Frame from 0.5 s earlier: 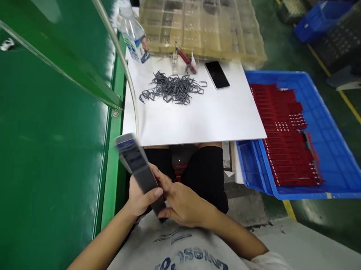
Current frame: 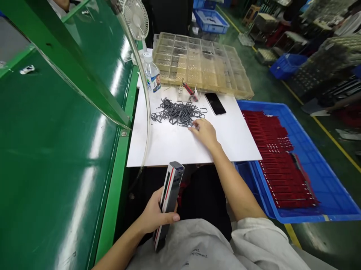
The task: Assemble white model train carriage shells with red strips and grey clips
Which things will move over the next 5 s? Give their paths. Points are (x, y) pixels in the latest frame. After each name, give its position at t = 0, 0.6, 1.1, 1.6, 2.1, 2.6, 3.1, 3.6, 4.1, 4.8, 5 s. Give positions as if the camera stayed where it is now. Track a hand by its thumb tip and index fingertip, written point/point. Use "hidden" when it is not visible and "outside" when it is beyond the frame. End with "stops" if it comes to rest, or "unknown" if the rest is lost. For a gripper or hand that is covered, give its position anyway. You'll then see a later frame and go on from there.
white model train carriage with red stripe: (168, 202) (163, 201) (166, 202) (171, 200) (172, 202) (180, 205) (172, 202) (145, 222) (106, 210) (167, 194) (171, 194)
grey U-shaped clip: (195, 125) (202, 120) (192, 141) (179, 168) hidden hidden hidden hidden hidden hidden hidden
grey U-shaped clip: hidden hidden (203, 124) (203, 124) (203, 124) (203, 124) (203, 124) (203, 124) (205, 128) (208, 133) (200, 142)
left hand: (181, 217)/(174, 202) (177, 197)/(174, 195) (180, 199)/(174, 199) (186, 209)/(177, 206) (186, 208)/(178, 210) (191, 222)/(183, 217) (168, 186)/(184, 195) unknown
right hand: (189, 129)/(191, 126) (201, 119)/(197, 118) (196, 138)/(187, 137) (185, 170)/(174, 165) (182, 184)/(168, 177) (194, 196)/(181, 190) (190, 169)/(180, 163) (200, 172)/(194, 166) (201, 131)/(198, 126) (207, 134)/(205, 132) (199, 145)/(195, 140)

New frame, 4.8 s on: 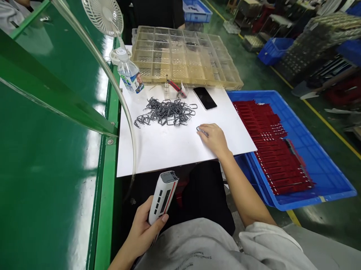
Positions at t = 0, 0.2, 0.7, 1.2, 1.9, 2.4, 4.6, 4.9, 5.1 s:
white model train carriage with red stripe: (162, 201) (165, 201) (168, 216) (175, 219) (182, 221) (182, 220) hidden hidden hidden
grey U-shaped clip: (200, 130) (191, 142) hidden hidden hidden hidden hidden hidden hidden
long red plastic strip: hidden hidden hidden hidden hidden hidden (325, 162) (244, 142) (200, 144)
left hand: (165, 212)/(165, 210) (167, 214)/(170, 208) (174, 226)/(173, 221) (177, 231)/(174, 231) (180, 236)/(179, 231) (178, 233)/(177, 231) unknown
right hand: (198, 131)/(196, 130) (189, 145)/(185, 141) (185, 205)/(166, 198) (195, 217)/(177, 205) (210, 220)/(193, 215) (208, 215)/(192, 211) (348, 178)/(340, 180) (252, 137)/(248, 141) (207, 131)/(206, 134)

